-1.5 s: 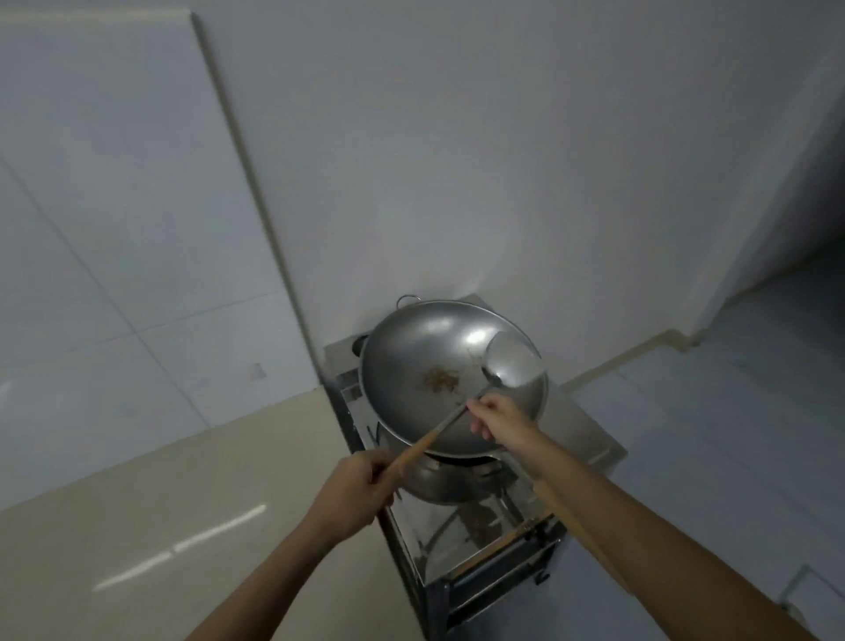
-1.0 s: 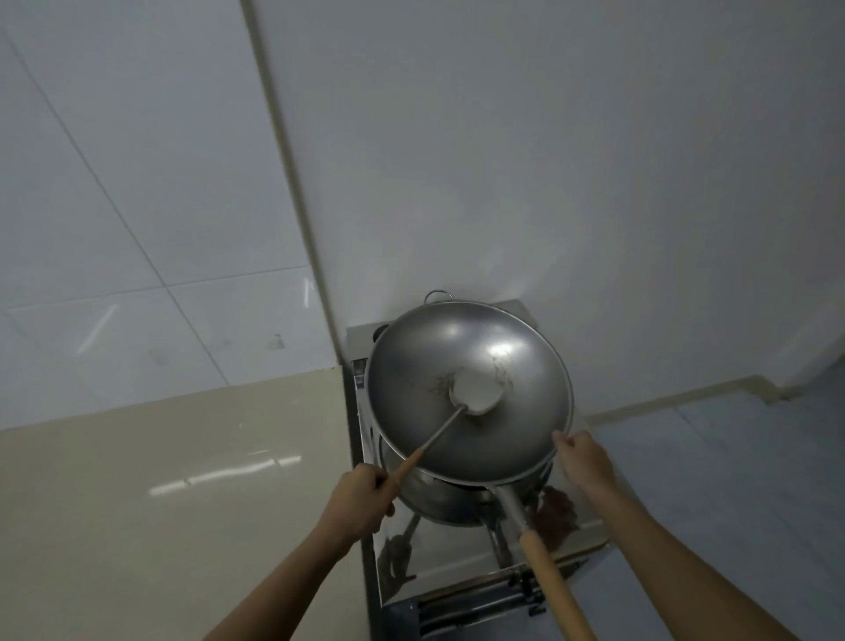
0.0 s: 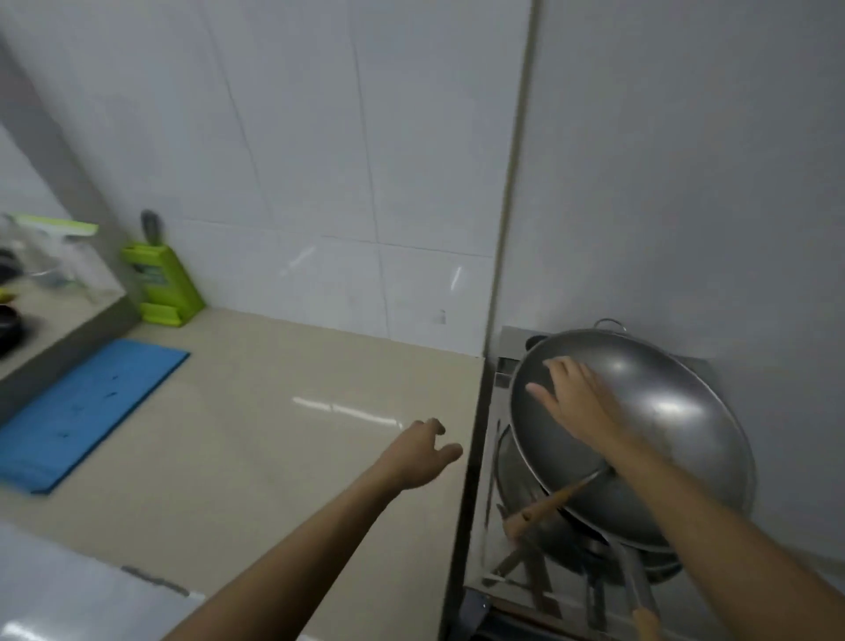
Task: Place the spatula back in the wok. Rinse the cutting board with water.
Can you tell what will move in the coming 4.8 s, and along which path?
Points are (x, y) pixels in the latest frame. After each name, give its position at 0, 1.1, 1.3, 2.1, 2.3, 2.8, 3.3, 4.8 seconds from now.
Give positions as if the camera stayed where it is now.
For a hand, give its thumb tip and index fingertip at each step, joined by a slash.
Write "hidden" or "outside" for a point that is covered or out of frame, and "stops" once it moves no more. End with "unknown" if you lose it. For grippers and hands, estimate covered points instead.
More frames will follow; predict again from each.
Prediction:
blue cutting board: (82, 410) (82, 410) (82, 410) (75, 411) (79, 413) (80, 390) outside outside
left hand: (459, 446)/(441, 429) outside outside outside outside outside outside outside
right hand: (531, 387)/(550, 371) (9, 466)/(30, 432) (50, 429)/(71, 403) (153, 363)/(172, 350) (157, 358)/(175, 349) (181, 361)/(196, 375) (43, 309)/(56, 322) outside

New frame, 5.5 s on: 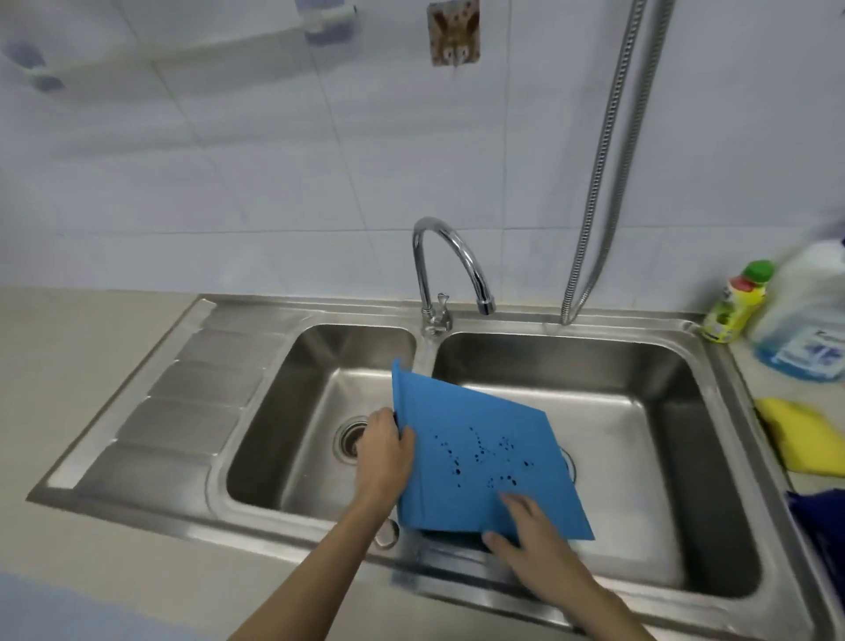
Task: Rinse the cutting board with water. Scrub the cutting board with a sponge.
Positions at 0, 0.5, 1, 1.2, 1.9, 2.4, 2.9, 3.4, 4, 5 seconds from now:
blue cutting board: (483, 459) (458, 430) (455, 425) (455, 421) (456, 421) (459, 423) (467, 431) (470, 439) (480, 438) (486, 436)
yellow sponge: (804, 436) (804, 436) (804, 436) (804, 436) (804, 436) (804, 436) (804, 436) (804, 436) (804, 436) (487, 471)
left hand: (403, 426)/(402, 433) (402, 396)/(399, 400) (406, 399)/(404, 384) (409, 400)/(414, 395) (407, 408)/(412, 405) (410, 409)/(412, 406) (397, 421)/(410, 401) (390, 434)/(403, 413) (397, 437)/(409, 413) (414, 426)/(405, 426)
right hand: (476, 522)/(499, 485) (421, 492)/(456, 483) (413, 489)/(453, 475) (433, 418)/(451, 416) (433, 307)/(428, 309) (432, 312)/(427, 308) (444, 440)/(455, 422) (504, 514)/(514, 499) (643, 448)/(653, 434) (487, 466)/(503, 458)

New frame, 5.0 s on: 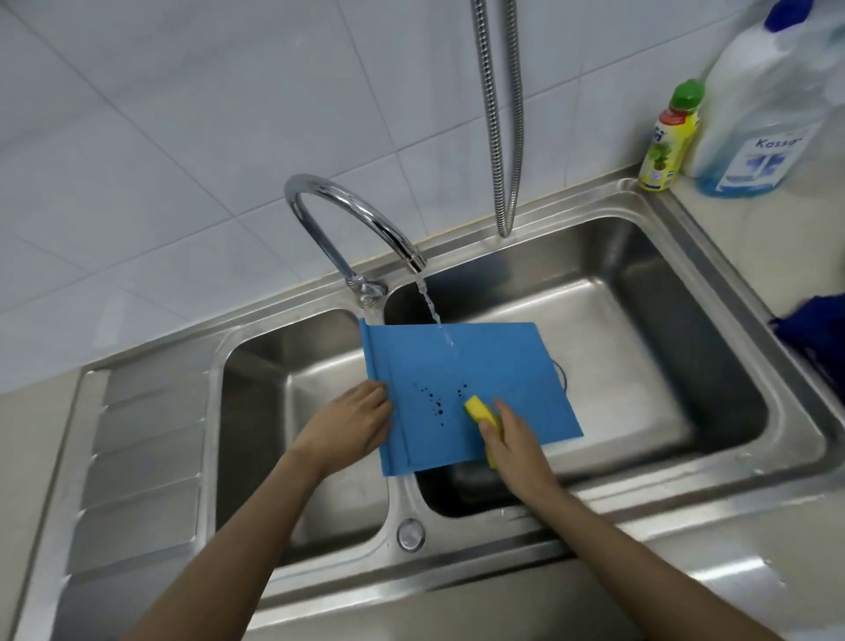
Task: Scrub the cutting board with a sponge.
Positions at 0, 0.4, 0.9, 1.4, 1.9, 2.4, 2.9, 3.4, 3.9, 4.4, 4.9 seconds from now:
blue cutting board: (470, 393) (453, 390) (442, 387) (443, 385) (441, 386) (446, 385) (443, 385) (445, 386) (449, 387) (447, 389) (439, 388)
yellow sponge: (485, 423) (419, 416) (512, 388) (401, 377) (535, 384) (410, 364) (465, 374) (516, 354) (414, 402) (476, 394) (544, 390)
right hand: (483, 420)/(495, 401) (410, 420)/(435, 399) (503, 385)/(526, 379) (400, 389)/(417, 354) (531, 387)/(553, 378) (410, 369)/(411, 351) (455, 382)/(475, 363) (508, 360)/(529, 349) (407, 423)/(423, 394) (464, 396)/(490, 386) (540, 409)/(555, 398)

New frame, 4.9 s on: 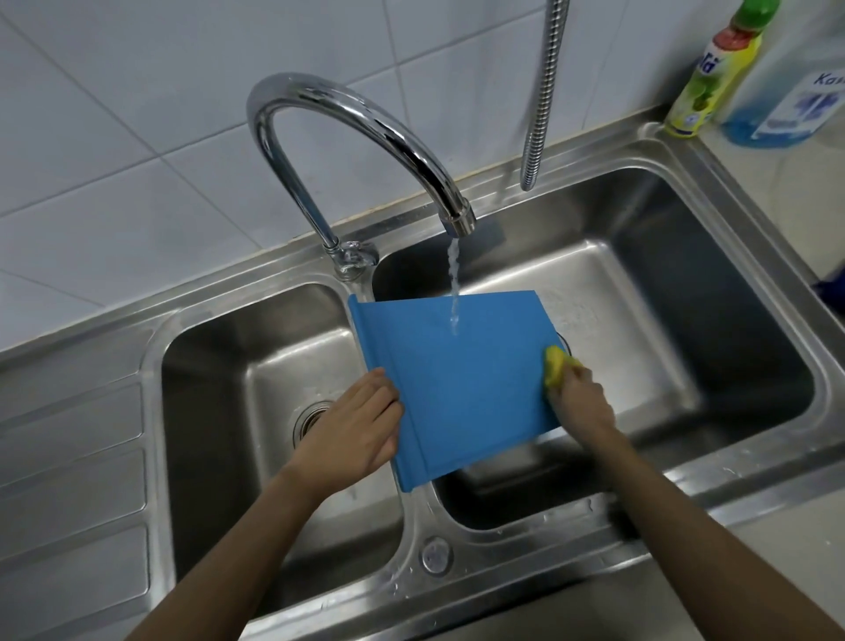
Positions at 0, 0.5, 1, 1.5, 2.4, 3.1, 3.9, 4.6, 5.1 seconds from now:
blue cutting board: (459, 379) (468, 377) (464, 376) (467, 373) (484, 426) (600, 351) (457, 407) (466, 381) (462, 375)
yellow sponge: (557, 367) (414, 363) (516, 334) (547, 324) (556, 401) (717, 407) (575, 429) (460, 429) (424, 396)
left hand: (401, 417)/(396, 411) (401, 419)/(398, 411) (400, 418)/(399, 409) (398, 451)/(398, 411) (474, 480)/(443, 437) (659, 334)/(660, 242) (353, 397)/(321, 358) (378, 372)/(357, 339) (385, 374)/(361, 340)
right hand: (555, 389)/(567, 374) (413, 386)/(421, 344) (508, 350)/(522, 332) (539, 333)/(555, 327) (548, 392)/(557, 405) (717, 418)/(717, 398) (567, 449)/(572, 413) (458, 454)/(458, 403) (424, 416)/(432, 372)

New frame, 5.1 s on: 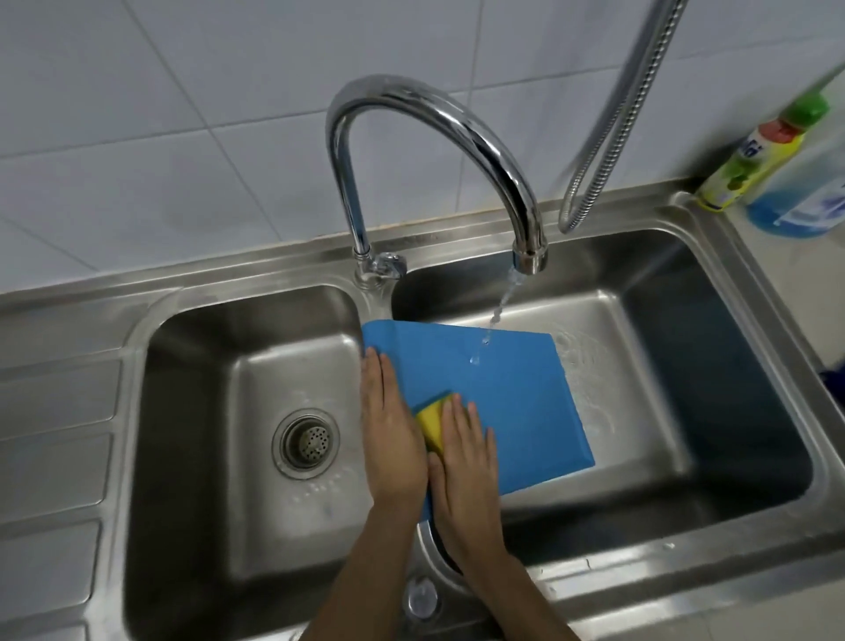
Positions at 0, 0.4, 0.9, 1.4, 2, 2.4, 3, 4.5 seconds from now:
yellow sponge: (433, 423) (509, 401) (467, 441) (548, 376) (514, 362) (494, 395) (538, 376) (485, 362)
right hand: (431, 444)/(444, 399) (494, 404)/(518, 381) (482, 445)/(467, 392) (561, 394)/(565, 358) (532, 381)/(527, 347) (496, 402)/(492, 381) (526, 386)/(541, 363) (478, 373)/(499, 346)

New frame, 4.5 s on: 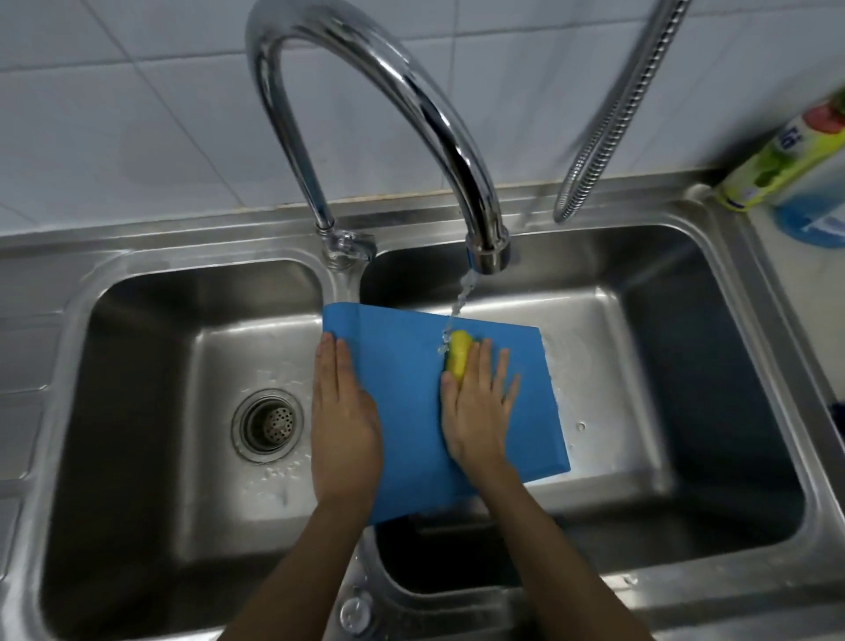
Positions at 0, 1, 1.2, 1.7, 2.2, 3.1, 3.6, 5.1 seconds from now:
yellow sponge: (459, 358) (543, 439) (458, 418) (508, 359) (474, 310) (485, 476) (468, 388) (512, 410)
right hand: (449, 370)/(478, 342) (530, 439)/(552, 435) (446, 432)/(469, 406) (501, 370)/(522, 367) (469, 324)/(485, 310) (474, 504)/(485, 466) (458, 400)/(480, 379) (522, 428)/(526, 413)

